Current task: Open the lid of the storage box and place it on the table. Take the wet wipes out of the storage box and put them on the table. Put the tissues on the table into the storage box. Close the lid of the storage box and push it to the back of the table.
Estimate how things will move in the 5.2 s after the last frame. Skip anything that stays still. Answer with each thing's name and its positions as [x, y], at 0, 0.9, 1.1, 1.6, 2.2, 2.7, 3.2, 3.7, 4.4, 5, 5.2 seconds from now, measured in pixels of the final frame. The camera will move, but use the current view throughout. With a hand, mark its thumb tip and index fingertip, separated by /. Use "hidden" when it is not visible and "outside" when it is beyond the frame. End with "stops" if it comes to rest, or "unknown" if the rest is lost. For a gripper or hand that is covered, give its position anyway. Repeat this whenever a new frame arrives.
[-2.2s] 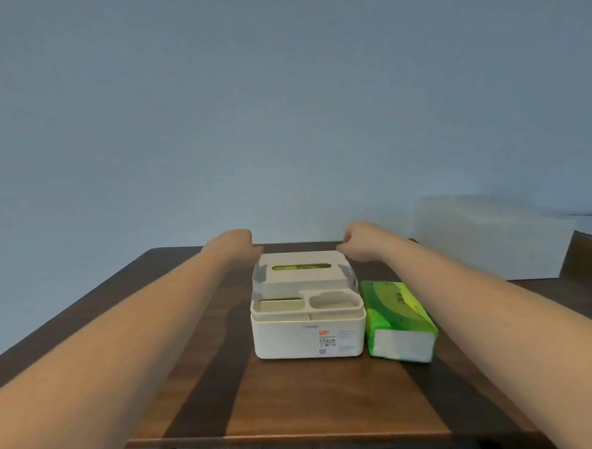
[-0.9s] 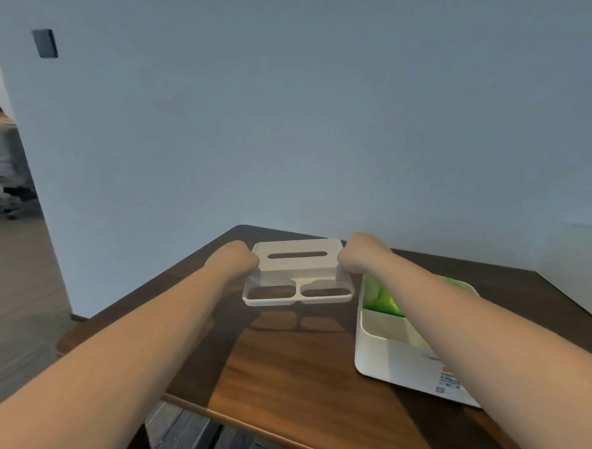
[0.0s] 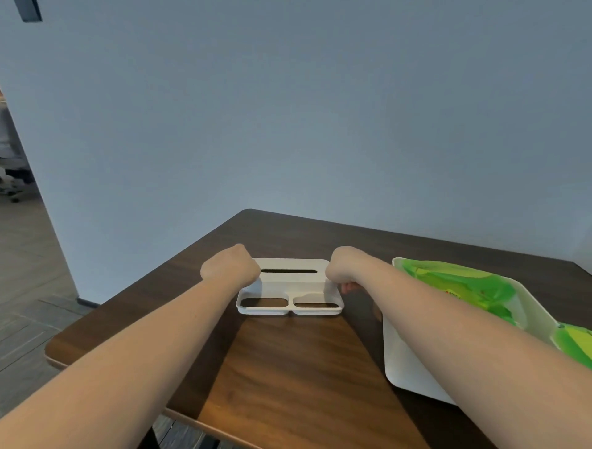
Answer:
white slotted storage box lid: [290, 285] [294, 284] [294, 284] [294, 284] [294, 284] [294, 284] [294, 284] [292, 285] [292, 283] [429, 253] [467, 290]
flat green wet wipes pack: [458, 290] [458, 290] [462, 297] [477, 251] [418, 236] [397, 267] [396, 278] stops
thick green tissue pack: [575, 344] [575, 344] outside [591, 388] [570, 256] [492, 299] stops
left hand: [243, 261]/[241, 261] [424, 259]/[387, 264] [409, 270]/[407, 284] [404, 225]/[409, 230] [356, 217]/[360, 228] [351, 254]/[352, 261] [326, 246]/[327, 250] [261, 255]/[252, 246] [255, 260]/[253, 255] [352, 222]/[350, 209] [382, 245]/[386, 229]
right hand: [336, 277]/[344, 287] [562, 296]/[554, 287] [555, 331]/[582, 313] [527, 349]/[566, 315] [537, 244]/[549, 193] [463, 311]/[412, 260] [425, 281]/[408, 254] [331, 274]/[335, 254] [316, 269]/[328, 259] [468, 238]/[477, 243] [514, 273]/[524, 286]

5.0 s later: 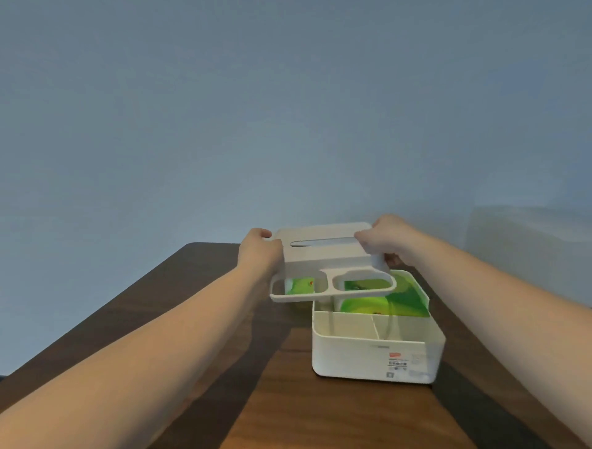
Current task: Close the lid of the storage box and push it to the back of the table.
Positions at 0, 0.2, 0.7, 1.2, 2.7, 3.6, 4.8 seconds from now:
white slotted storage box lid: [327, 259] [359, 284] [381, 294] [377, 296] [381, 300] [384, 305] [464, 238]
white storage box: [376, 336] [376, 336] [376, 336] [376, 336] [372, 342] [371, 341] [458, 269]
thick green tissue pack: [381, 298] [381, 298] [381, 298] [381, 298] [381, 298] [378, 291] [460, 232]
left hand: [273, 243]/[273, 232] [300, 258]/[304, 244] [320, 275]/[320, 256] [317, 282]/[317, 255] [322, 301]/[335, 299] [320, 305]/[329, 310] [424, 250]/[437, 249]
right hand: [364, 243]/[369, 246] [399, 265]/[405, 274] [430, 284]/[437, 296] [411, 277]/[415, 287] [423, 312]/[414, 313] [430, 320]/[420, 323] [510, 277]/[495, 266]

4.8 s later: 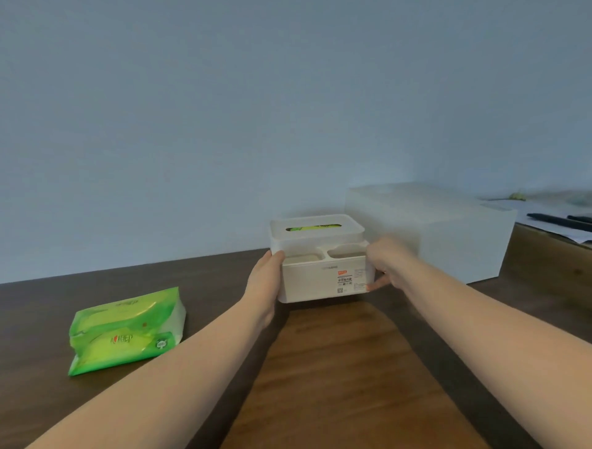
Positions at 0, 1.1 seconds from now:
white slotted storage box lid: [319, 236] [325, 224]
white storage box: [324, 271] [330, 251]
thick green tissue pack: [314, 228] [323, 218]
left hand: [280, 255]/[295, 251] [290, 251]/[307, 253]
right hand: [375, 273]/[360, 260] [368, 235]/[369, 228]

